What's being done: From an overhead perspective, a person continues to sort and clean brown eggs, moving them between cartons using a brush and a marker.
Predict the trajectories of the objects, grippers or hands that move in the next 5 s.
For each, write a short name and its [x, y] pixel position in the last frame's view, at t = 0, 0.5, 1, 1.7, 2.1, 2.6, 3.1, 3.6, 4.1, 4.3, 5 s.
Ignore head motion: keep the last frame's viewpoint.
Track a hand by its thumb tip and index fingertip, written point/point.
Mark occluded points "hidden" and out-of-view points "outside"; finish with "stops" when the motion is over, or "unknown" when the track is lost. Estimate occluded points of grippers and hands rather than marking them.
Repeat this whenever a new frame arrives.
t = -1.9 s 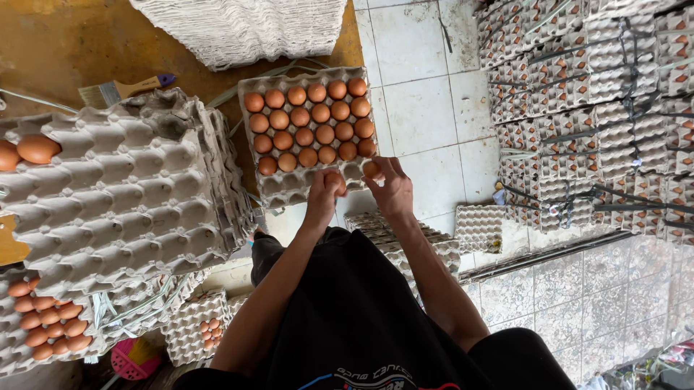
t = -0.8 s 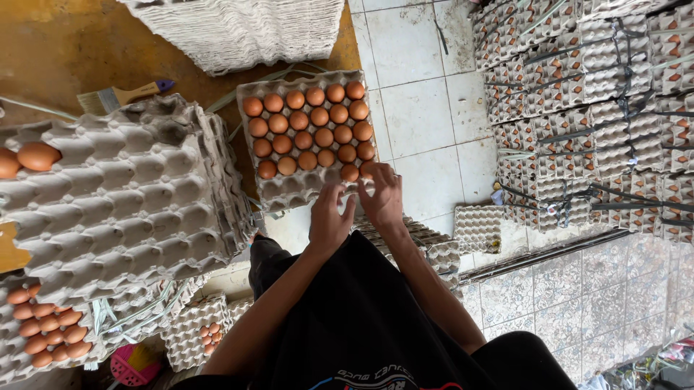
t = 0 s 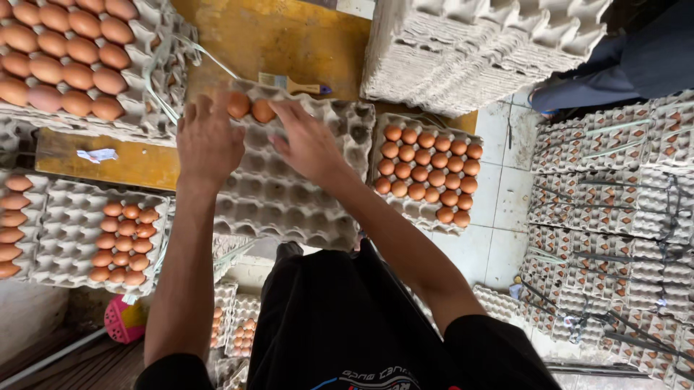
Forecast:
brown egg: [237, 104] [240, 105] [399, 212] [412, 210] stops
brown egg: [262, 109] [281, 122] [443, 214] [428, 212] stops
brown egg: [76, 103] [76, 103] [76, 103] [76, 103] [76, 103] [76, 103] [76, 103] [76, 103] [59, 101] [62, 102] [75, 107]
brown egg: [108, 80] [108, 80] [108, 80] [108, 80] [108, 80] [108, 80] [108, 80] [108, 80] [106, 84] [111, 82] [192, 117]
left hand: [241, 133]/[225, 87] [233, 121]/[238, 96] [415, 229]/[403, 202] [418, 221]/[414, 201] [419, 223]/[414, 197] [410, 240]/[404, 234] [381, 244]/[379, 250] [147, 171]/[140, 169] [45, 118]/[30, 96] [41, 102]/[35, 96] [68, 107]/[55, 84]
right hand: [272, 133]/[270, 102] [283, 118]/[285, 99] [432, 215]/[448, 202] [433, 219]/[443, 207] [431, 218]/[439, 205] [416, 216]/[419, 203] [412, 176]/[413, 176] [140, 139]/[130, 112] [108, 98]/[87, 74] [105, 82]/[98, 65] [198, 98]/[176, 99]

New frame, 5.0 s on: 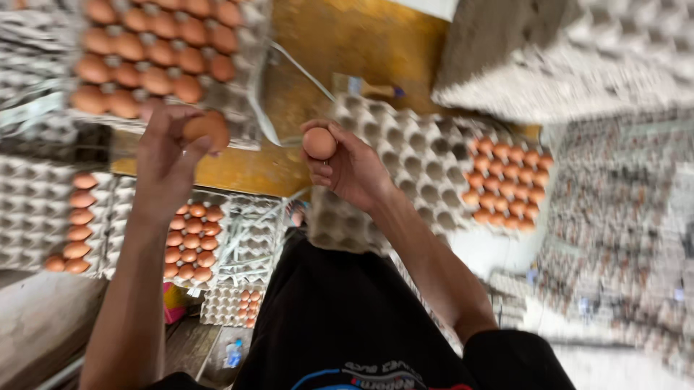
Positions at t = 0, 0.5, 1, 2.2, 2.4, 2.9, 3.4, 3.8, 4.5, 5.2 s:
brown egg: [206, 131] [492, 261] [445, 236] [451, 213] [452, 209] [451, 211] [451, 211] [451, 211] [451, 211] hidden
brown egg: [319, 142] [539, 210] [490, 215] [482, 217] [481, 218] [481, 218] [481, 218] [481, 218] hidden hidden
left hand: [211, 136]/[198, 113] [499, 253]/[500, 252] [469, 231]/[454, 231] [484, 226]/[482, 220] [474, 227]/[478, 214] [461, 224]/[454, 205] [460, 220]/[458, 216] [461, 224]/[454, 207] [414, 204]/[385, 201] [352, 216]/[315, 211]
right hand: [332, 126]/[306, 125] [536, 218]/[550, 200] [483, 224]/[494, 206] [516, 211]/[522, 206] [512, 214]/[519, 209] [471, 225]/[476, 208] [470, 223]/[476, 211] [482, 226]/[485, 218] [497, 221]/[490, 221] [469, 213]/[480, 198]

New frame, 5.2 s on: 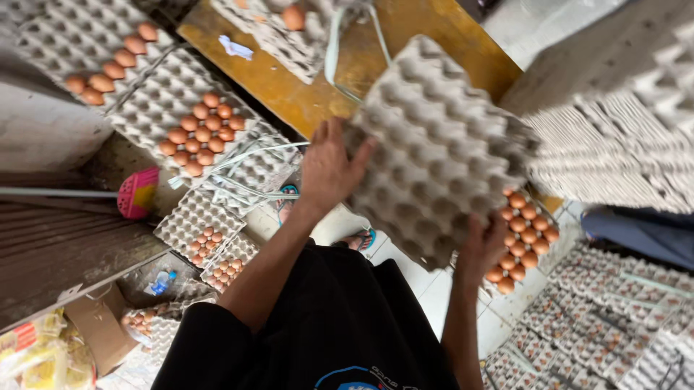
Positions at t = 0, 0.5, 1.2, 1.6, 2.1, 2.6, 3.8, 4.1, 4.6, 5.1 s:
gray egg tray with stained corner: [436, 152] [287, 120] [280, 133] [245, 227] [193, 237] stops
left hand: [375, 143]/[345, 124] [160, 173]/[173, 193] [189, 233]/[200, 235] [167, 312]/[178, 311] [127, 292]/[136, 293] [311, 164]/[302, 182] [374, 175]/[372, 166] [362, 144]/[355, 132] [351, 143]/[351, 139] [332, 85]/[321, 94]
right hand: [473, 217]/[488, 211] [322, 151]/[338, 121] [288, 153]/[293, 134] [231, 244]/[228, 221] [211, 241]/[218, 233] [331, 177]/[322, 192] [473, 219]/[477, 207] [455, 214]/[459, 208] [462, 216]/[462, 208] [493, 204]/[486, 210]

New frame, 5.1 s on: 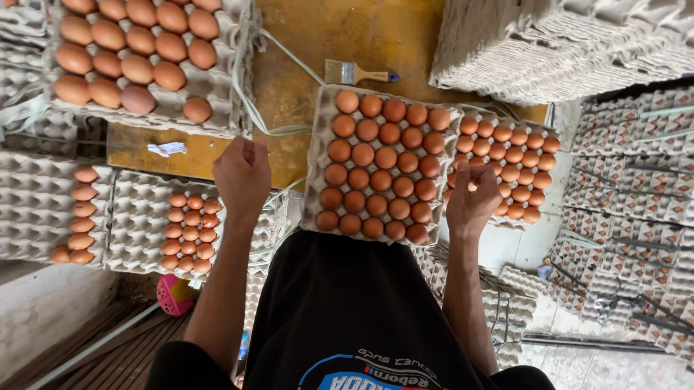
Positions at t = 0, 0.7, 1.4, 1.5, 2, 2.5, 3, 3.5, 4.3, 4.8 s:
wooden paintbrush with blue tip: [360, 74] [363, 75] [369, 79] [373, 67] [591, 171] [569, 170] [558, 169] [568, 163] [523, 148] [510, 126]
left hand: [259, 142]/[255, 156] [347, 194]/[316, 161] [355, 201]/[321, 164] [351, 199]/[321, 163] [435, 205]/[413, 184] [511, 254]/[491, 254] [491, 242]/[479, 234] [491, 241]/[484, 232] [492, 235]/[487, 225] [478, 230]/[476, 222]
right hand: [467, 165]/[465, 173] [379, 67]/[382, 65] [370, 80]/[382, 73] [389, 67]/[395, 59] [635, 186]/[636, 180] [608, 164]/[611, 171] [586, 164]/[588, 171] [600, 163]/[600, 169] [550, 143]/[546, 139] [533, 124]/[535, 124]

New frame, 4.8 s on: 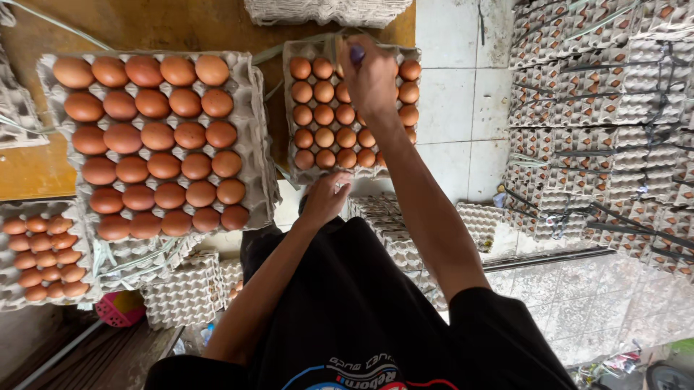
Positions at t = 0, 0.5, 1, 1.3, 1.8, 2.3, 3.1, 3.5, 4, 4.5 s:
wooden paintbrush with blue tip: [345, 54] [317, 53] [289, 160] [387, 149] [405, 133] [299, 109] [294, 80] [324, 72] [353, 91] [147, 60]
left hand: [352, 185]/[353, 176] [331, 182]/[336, 177] [330, 186]/[330, 181] [329, 185]/[330, 179] [329, 181]/[328, 178] [329, 186]/[329, 179] [329, 186]/[328, 178] [329, 185]/[327, 178] [324, 224]/[324, 224] [228, 268]/[227, 264]
right hand: [335, 46]/[342, 46] [311, 49]/[316, 45] [298, 170]/[300, 162] [394, 157]/[395, 154] [408, 138]/[409, 137] [303, 124]/[302, 119] [297, 89]/[298, 82] [327, 81]/[328, 71] [357, 73]/[363, 78] [123, 35]/[152, 66]

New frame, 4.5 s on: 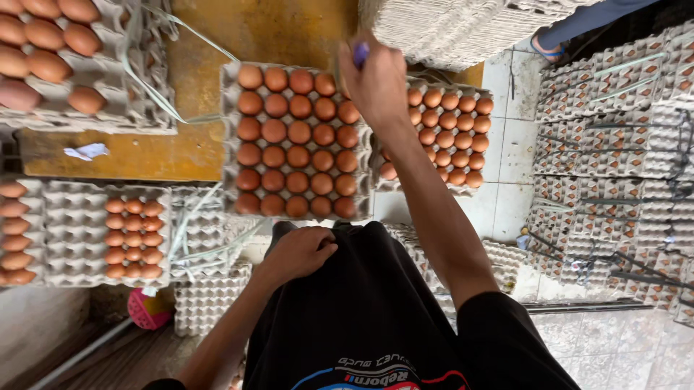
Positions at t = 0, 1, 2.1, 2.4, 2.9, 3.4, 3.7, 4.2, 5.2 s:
wooden paintbrush with blue tip: [349, 63] [436, 105] [441, 117] [344, 61] [345, 175] [324, 193] [319, 90] [326, 118] [280, 198]
left hand: [335, 248]/[329, 246] [355, 100]/[344, 78] [350, 79]/[340, 38] [322, 182]/[316, 191] [319, 234]/[319, 233] [305, 232]/[309, 225] [305, 234]/[311, 228] [309, 233]/[313, 226] [287, 240]/[291, 237]
right hand: [340, 43]/[351, 67] [464, 98]/[450, 106] [463, 112]/[456, 124] [340, 48]/[344, 52] [338, 179]/[345, 176] [310, 182]/[331, 192] [311, 68]/[319, 93] [316, 103]/[330, 117] [287, 189]/[282, 189]

